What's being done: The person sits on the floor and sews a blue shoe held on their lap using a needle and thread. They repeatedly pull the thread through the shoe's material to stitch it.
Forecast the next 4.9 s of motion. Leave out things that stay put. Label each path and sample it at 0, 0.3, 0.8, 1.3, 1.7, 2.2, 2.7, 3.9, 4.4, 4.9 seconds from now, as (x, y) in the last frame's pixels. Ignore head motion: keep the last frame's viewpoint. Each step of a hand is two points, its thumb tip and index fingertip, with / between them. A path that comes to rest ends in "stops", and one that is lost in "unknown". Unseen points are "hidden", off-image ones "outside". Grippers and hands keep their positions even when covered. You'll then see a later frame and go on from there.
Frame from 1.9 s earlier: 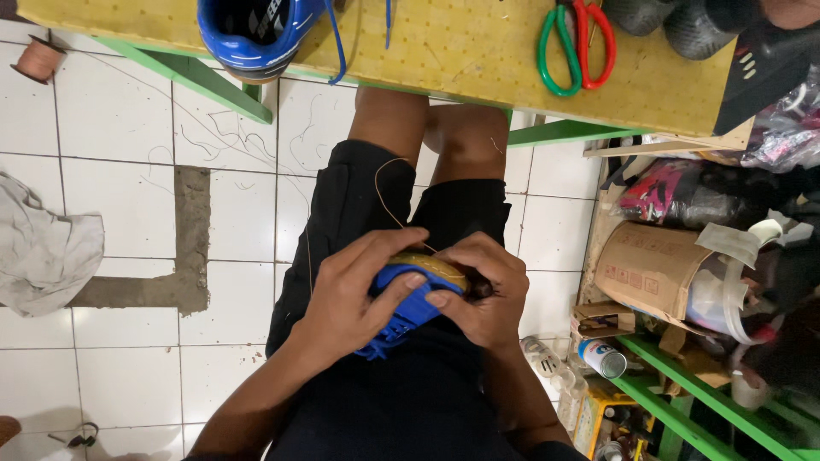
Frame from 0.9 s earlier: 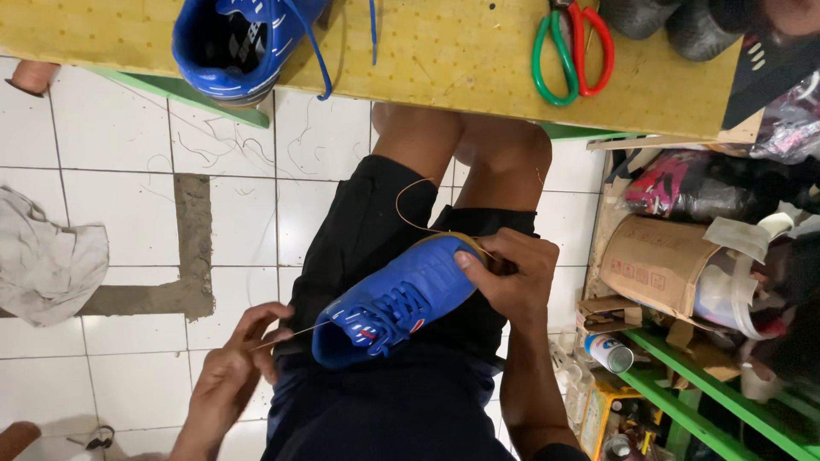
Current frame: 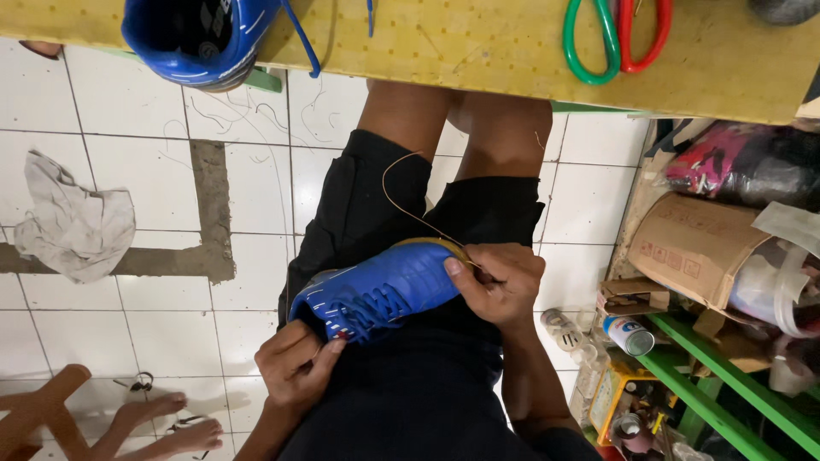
blue sneaker with gum sole: (379, 289) (381, 290) (382, 287) (398, 253) (418, 278) (457, 238) (474, 235) (478, 244) (477, 247) (484, 247)
wooden-handled stitching awl: (482, 273) (482, 271) (486, 272) hidden hidden hidden (563, 239) (607, 286) stops
tan sewing thread: (287, 275) (290, 278) (290, 261) (297, 239) (305, 258) (317, 242) (327, 239) (335, 240) (334, 240) (341, 242)
left hand: (341, 340)/(313, 377) (333, 345)/(305, 379) (325, 342)/(326, 333) (347, 317)/(353, 317) (368, 354)/(362, 372) (450, 241)/(455, 253) (437, 200)/(495, 218) (427, 217)/(496, 234) (426, 223)/(497, 242) (433, 228)/(506, 243)
right hand: (452, 264)/(460, 269) (450, 263)/(460, 272) (446, 266)/(460, 271) (480, 212)/(467, 238) (520, 239)/(499, 263) (532, 224)/(517, 240) (585, 213)/(563, 226) (582, 273)/(568, 263) (577, 277)/(565, 266) (587, 275)/(567, 271)

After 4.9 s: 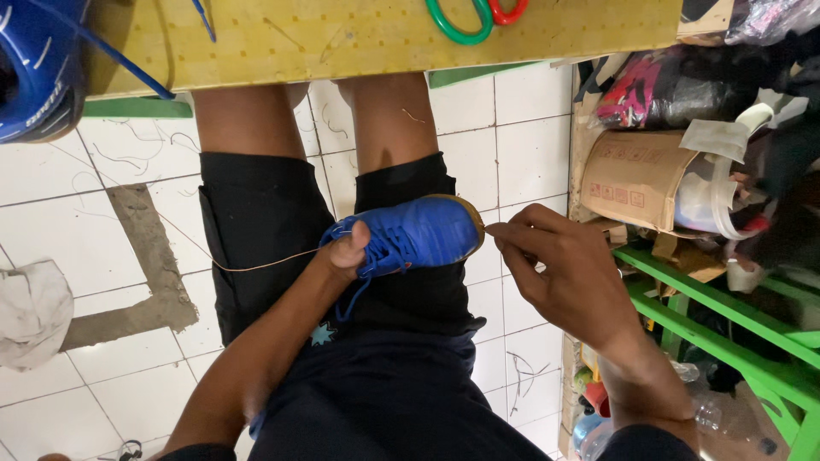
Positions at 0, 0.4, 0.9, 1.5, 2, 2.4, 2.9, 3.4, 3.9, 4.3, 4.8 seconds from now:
blue sneaker with gum sole: (410, 236) (417, 234) (418, 233) (413, 235) (414, 235) (418, 238) (417, 234) (414, 236) (421, 224) (415, 217) (416, 215)
wooden-handled stitching awl: (525, 251) (505, 231) (498, 231) (495, 241) (515, 248) (532, 255) (560, 246) (502, 225) (509, 211) (506, 194) hidden
tan sewing thread: (256, 268) (256, 267) (259, 265) (259, 265) (259, 264) (259, 264) (255, 259) (255, 263) (258, 240) (235, 242) (248, 243)
left hand: (351, 229)/(434, 226) (379, 249)/(428, 235) (411, 260)/(437, 244) (414, 259)/(432, 246) (417, 262)/(431, 252) (405, 255)/(423, 243) (401, 238)/(422, 236) (338, 278)/(376, 282) (364, 266)/(381, 251) (365, 266)/(379, 265) (413, 226)/(428, 205)
right hand: (505, 243)/(486, 243) (511, 239)/(502, 235) (503, 242)/(473, 225) (483, 241)/(472, 230) (482, 241)/(470, 233) (515, 254)/(501, 255) (532, 260)/(532, 250) (471, 221)/(482, 225) (493, 197)/(486, 208) (490, 184)/(484, 199) (489, 182)/(486, 199)

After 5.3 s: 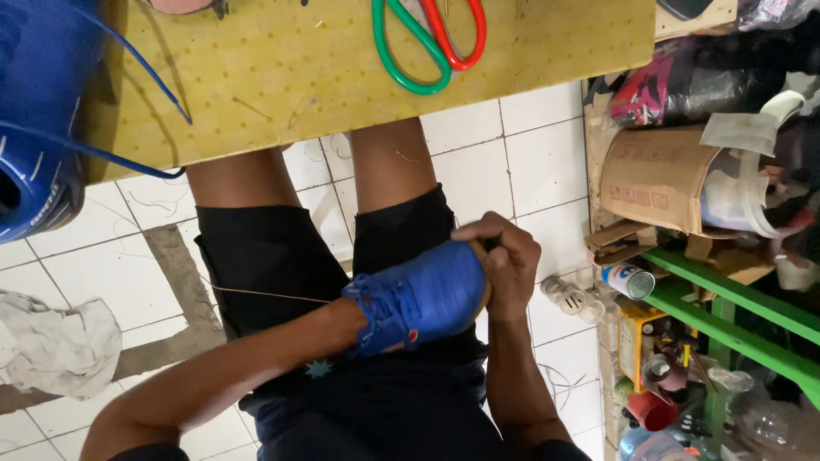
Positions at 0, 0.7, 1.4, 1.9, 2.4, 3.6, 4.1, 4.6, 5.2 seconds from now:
blue sneaker with gum sole: (418, 297) (388, 379) (369, 377) (361, 393) (393, 365) (398, 292) (398, 292) (390, 274) (410, 264)
wooden-handled stitching awl: hidden hidden outside outside (417, 395) (489, 254) (476, 251) (489, 228) (489, 228)
tan sewing thread: (263, 293) (286, 323) (264, 332) (253, 349) (282, 337) (299, 336) (253, 308) (247, 322) (267, 317)
left hand: (408, 288)/(424, 285) (404, 330)/(437, 357) (331, 350)/(367, 382) (357, 437)/(317, 442) (418, 324)/(452, 340) (262, 371)/(286, 366) (324, 328)/(323, 289) (329, 339)/(337, 339) (328, 284)/(392, 287)
right hand: (498, 258)/(455, 239) (432, 396)/(389, 348) (427, 429)/(397, 415) (429, 435)/(392, 427) (430, 379)/(463, 391) (485, 257)/(482, 257) (484, 255)/(470, 232) (364, 347)/(372, 333) (366, 349)/(385, 349)

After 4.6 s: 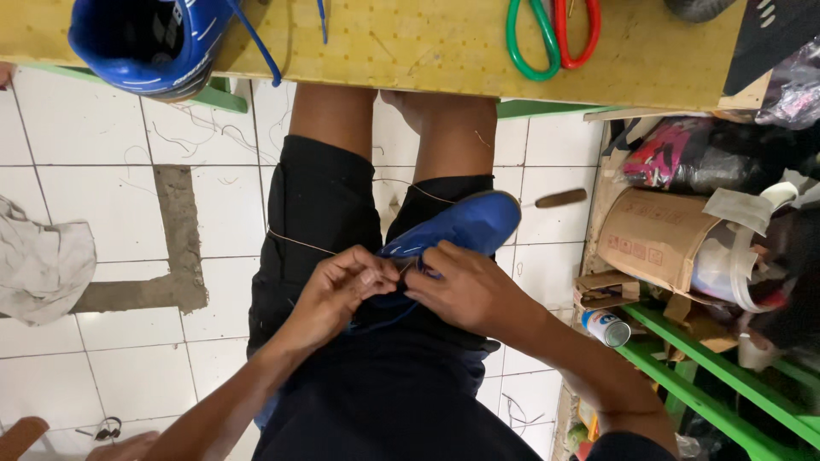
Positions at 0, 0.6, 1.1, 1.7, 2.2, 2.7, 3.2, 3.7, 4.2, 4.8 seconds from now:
wooden-handled stitching awl: (556, 200) (556, 200) (556, 200) (562, 250) (545, 252) (526, 237) (533, 216) (596, 266) (564, 274) (541, 228)
tan sewing thread: (305, 245) (308, 253) (304, 245) (307, 242) (309, 244) (310, 246) (307, 238) (305, 212) (310, 202) (312, 211)
left hand: (379, 281)/(384, 285) (377, 236)/(429, 258) (436, 226)/(445, 254) (461, 221)/(475, 241) (466, 245)/(476, 247) (471, 260)/(477, 251) (455, 210)/(461, 222) (385, 248)/(399, 240) (380, 240)/(394, 227) (381, 240)/(388, 252)
right hand: (409, 297)/(415, 288) (415, 297)/(429, 304) (459, 288)/(457, 276) (549, 248)/(548, 253) (531, 249)/(533, 253) (530, 251)/(533, 253) (546, 232)/(541, 228) (635, 243)/(630, 241) (569, 275)/(554, 281) (516, 226)/(584, 163)

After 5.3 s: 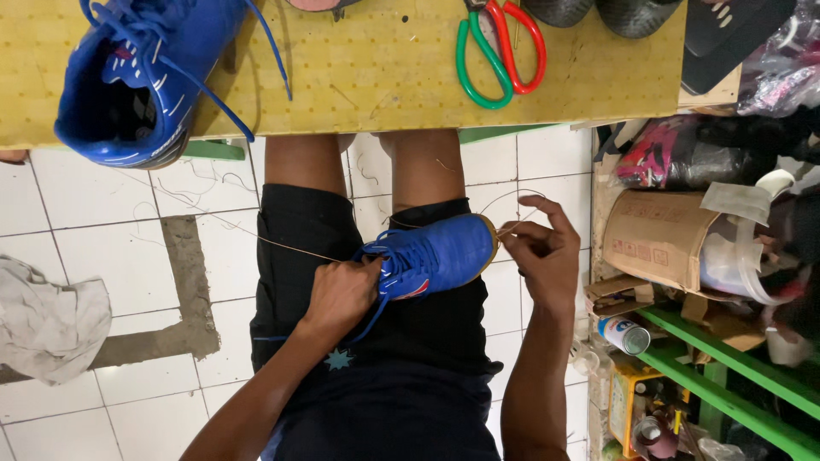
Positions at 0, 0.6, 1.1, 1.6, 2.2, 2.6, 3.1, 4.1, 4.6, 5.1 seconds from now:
blue sneaker with gum sole: (428, 257) (435, 258) (424, 256) (421, 258) (423, 257) (436, 257) (436, 282) (376, 328) (371, 310) (374, 317)
wooden-handled stitching awl: (530, 243) (542, 265) (517, 235) (512, 241) (513, 244) hidden hidden hidden (489, 253) (484, 346)
tan sewing thread: (295, 248) (299, 250) (302, 276) (301, 293) (302, 290) (295, 283) (306, 282) (309, 277) (434, 262) (315, 251)
left hand: (370, 277)/(381, 277) (375, 271)/(370, 291) (183, 311)/(178, 317) (198, 325)/(182, 332) (217, 305)/(203, 286) (373, 306)/(386, 296) (390, 329)/(401, 324) (361, 376)/(400, 307) (318, 336)/(391, 289) (304, 344)/(376, 293)
right hand: (510, 250)/(532, 210) (521, 245)/(530, 213) (482, 231)/(508, 246) (485, 230)/(511, 260) (481, 233)/(514, 262) (493, 235)/(519, 254) (499, 271)/(475, 243) (445, 323)/(390, 289) (484, 258)/(464, 225) (464, 350)/(450, 332)

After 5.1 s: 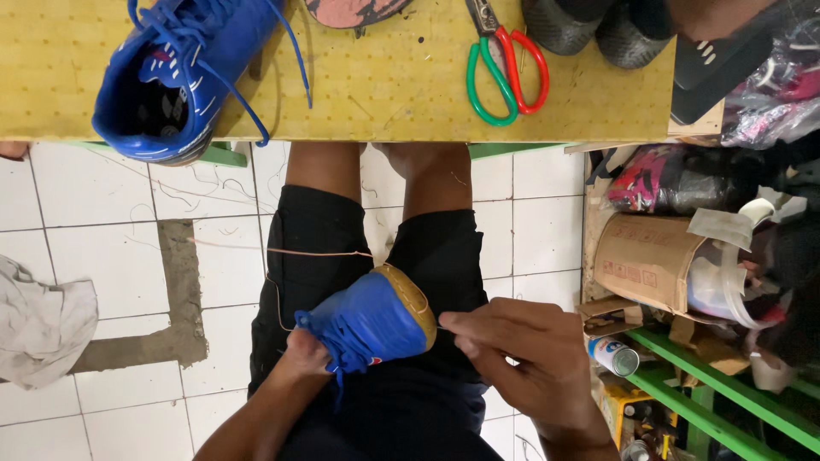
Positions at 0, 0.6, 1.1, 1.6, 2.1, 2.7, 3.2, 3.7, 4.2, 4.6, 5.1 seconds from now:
blue sneaker with gum sole: (369, 320) (363, 316) (365, 298) (375, 295) (433, 283) (431, 275) (436, 277) (443, 278) (438, 274) (435, 263) (433, 259)
wooden-handled stitching awl: (480, 339) (485, 342) (467, 291) (477, 286) (519, 269) (528, 254) (529, 260) (526, 271) (519, 267) (503, 254) (515, 235)
tan sewing thread: (314, 252) (306, 260) (304, 236) (313, 232) (311, 303) (351, 298) (291, 295) (308, 286) (310, 285) (308, 284) (306, 280)
left hand: (299, 343)/(371, 297) (328, 353)/(367, 293) (366, 353)/(394, 305) (398, 347)/(418, 305) (432, 274)/(450, 290) (337, 314)/(339, 306) (372, 302)/(383, 308) (448, 258)/(448, 275) (459, 275)/(453, 283) (455, 284)/(451, 286) (434, 252)/(433, 266)
right hand: (461, 343)/(448, 325) (458, 334)/(438, 323) (459, 298)/(443, 298) (462, 291)/(462, 295) (499, 272)/(503, 278) (513, 257)/(510, 260) (514, 264)/(508, 265) (517, 277)/(516, 283) (501, 275)/(514, 281) (510, 269)/(512, 274) (514, 239)/(525, 238)

